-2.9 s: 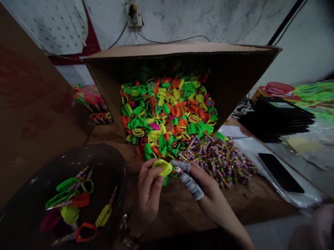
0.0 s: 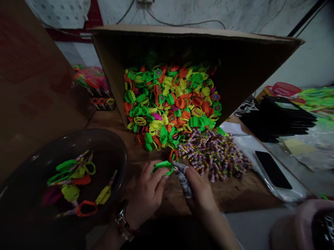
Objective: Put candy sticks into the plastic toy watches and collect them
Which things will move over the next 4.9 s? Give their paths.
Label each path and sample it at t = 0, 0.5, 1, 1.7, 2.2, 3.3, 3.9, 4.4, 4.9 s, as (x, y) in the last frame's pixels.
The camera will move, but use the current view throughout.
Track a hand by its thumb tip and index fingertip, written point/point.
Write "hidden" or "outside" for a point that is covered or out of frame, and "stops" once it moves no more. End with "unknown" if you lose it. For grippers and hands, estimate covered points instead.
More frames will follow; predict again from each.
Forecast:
green toy watch: (163, 167) (163, 173) (138, 163) (105, 150) stops
orange toy watch: (174, 156) (174, 156) (174, 156) (168, 155) (163, 161) (85, 159) (82, 163) stops
green toy watch: hidden hidden hidden hidden hidden (174, 159) (173, 159) (172, 161) (170, 165)
pink wrapped candy stick: (175, 168) hidden hidden (93, 150) stops
pink wrapped candy stick: hidden hidden hidden (186, 152) (178, 163) (109, 156) hidden hidden hidden
pink wrapped candy stick: hidden hidden hidden hidden hidden hidden hidden (185, 158) (181, 165)
left hand: (165, 176)/(172, 173) (162, 179)/(168, 180) unknown
right hand: (186, 183)/(177, 175) (179, 179)/(174, 182) (196, 164)/(189, 160) (189, 157)/(184, 147) (181, 172)/(175, 163) (183, 167)/(179, 162) (188, 154)/(183, 150) (186, 163)/(183, 157) (187, 171)/(184, 171)

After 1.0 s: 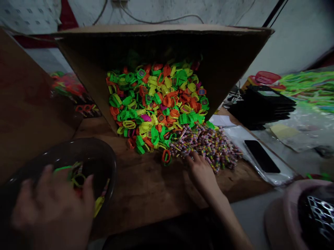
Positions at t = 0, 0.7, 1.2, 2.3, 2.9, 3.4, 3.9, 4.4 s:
green toy watch: (127, 172) (90, 163) stops
orange toy watch: (166, 157) (158, 158) (151, 166) (66, 178) (62, 182) stops
green toy watch: hidden hidden hidden (167, 160) (165, 161) (162, 165) (159, 169) (163, 171)
pink wrapped candy stick: hidden (175, 153) (166, 166) (92, 171) hidden hidden hidden hidden
pink wrapped candy stick: hidden hidden hidden hidden hidden (175, 160) (171, 168) (173, 170)
right hand: (188, 163)/(181, 159) (178, 159)/(172, 149) (171, 176)/(164, 167) (175, 167)/(172, 163) (180, 153)/(175, 150) (175, 165)/(173, 158) (177, 173)/(175, 173) (182, 178)/(175, 178)

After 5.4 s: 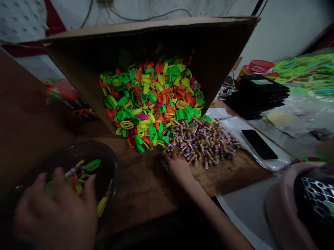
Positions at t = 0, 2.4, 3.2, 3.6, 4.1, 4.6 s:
green toy watch: hidden hidden (168, 139) (162, 153) (166, 168) (167, 177)
pink wrapped candy stick: hidden hidden hidden hidden (184, 162) (187, 174)
left hand: (105, 178)/(82, 163) (149, 176)/(149, 164) (171, 142)/(169, 136) (157, 150)/(164, 149) (168, 178)/(167, 171) (165, 186)/(171, 182)
right hand: (167, 162)/(164, 157) (201, 155)/(198, 149) (189, 166)/(181, 161) (189, 168)/(181, 161) (191, 174)/(186, 156) (190, 189)/(189, 186)

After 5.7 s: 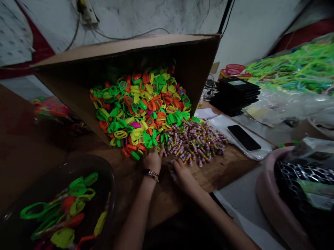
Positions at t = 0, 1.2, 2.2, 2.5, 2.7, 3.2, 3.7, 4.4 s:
yellow toy watch: (159, 149) (163, 169) (89, 191) (89, 214) stops
green toy watch: (135, 156) (135, 156) (135, 156) (135, 156) (135, 157) (150, 165) (152, 168) (159, 186)
pink wrapped candy stick: hidden (174, 168) (122, 195) (105, 204) stops
pink wrapped candy stick: hidden hidden hidden hidden hidden (162, 147) (164, 167) (160, 196)
left hand: (162, 150)/(159, 148) (163, 179)/(167, 177) (113, 189)/(92, 180) (138, 157)/(137, 157) (137, 158)/(138, 159) (147, 170)/(153, 168) (149, 178)/(156, 175) (150, 190)/(156, 192)
right hand: (176, 171)/(169, 166) (181, 177)/(171, 168) (167, 155)/(163, 155) (166, 155)/(163, 153) (165, 153)/(162, 151) (167, 156)/(158, 149) (178, 179)/(164, 173) (167, 187)/(163, 192)

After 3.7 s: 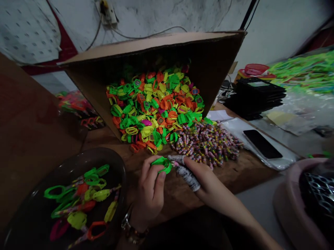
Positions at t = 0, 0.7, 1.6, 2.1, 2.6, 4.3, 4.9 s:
green toy watch: (162, 165) (166, 183) (93, 170) stops
yellow toy watch: hidden hidden (161, 152) (171, 164) (165, 163) hidden (78, 187)
pink wrapped candy stick: (175, 164) (168, 193) hidden hidden hidden hidden hidden
left hand: (161, 172)/(167, 171) (159, 185)/(165, 187) (161, 157)/(153, 150) (174, 170)/(169, 159) (165, 170)/(165, 161) unknown
right hand: (189, 177)/(176, 170) (176, 184)/(172, 189) (192, 167)/(185, 161) unknown

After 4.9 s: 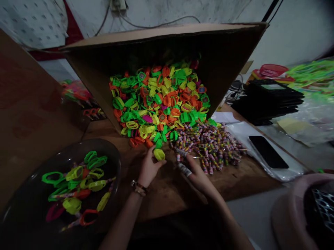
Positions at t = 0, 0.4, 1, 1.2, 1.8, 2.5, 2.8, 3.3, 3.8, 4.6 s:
yellow toy watch: (159, 154) (165, 159) (166, 161) (165, 162) (148, 164) (116, 198) (115, 205) (102, 199) (95, 196) (95, 196)
orange toy watch: hidden hidden hidden hidden hidden hidden hidden hidden (143, 144) (153, 159)
pink wrapped candy stick: (178, 158) (178, 162) (175, 167) (174, 169) (165, 173) (103, 235) (101, 244) hidden hidden hidden
left hand: (165, 161)/(160, 148) (166, 157)/(162, 149) (170, 160)/(162, 150) (170, 161)/(163, 152) (148, 166)/(141, 157) unknown
right hand: (181, 165)/(178, 155) (181, 171)/(176, 164) (184, 177)/(177, 168) (181, 169)/(178, 172) (173, 176)/(170, 168) (194, 178)/(201, 176) (199, 172)/(204, 170) (196, 165)/(187, 158) (190, 163)/(184, 158) (182, 173)/(168, 161)

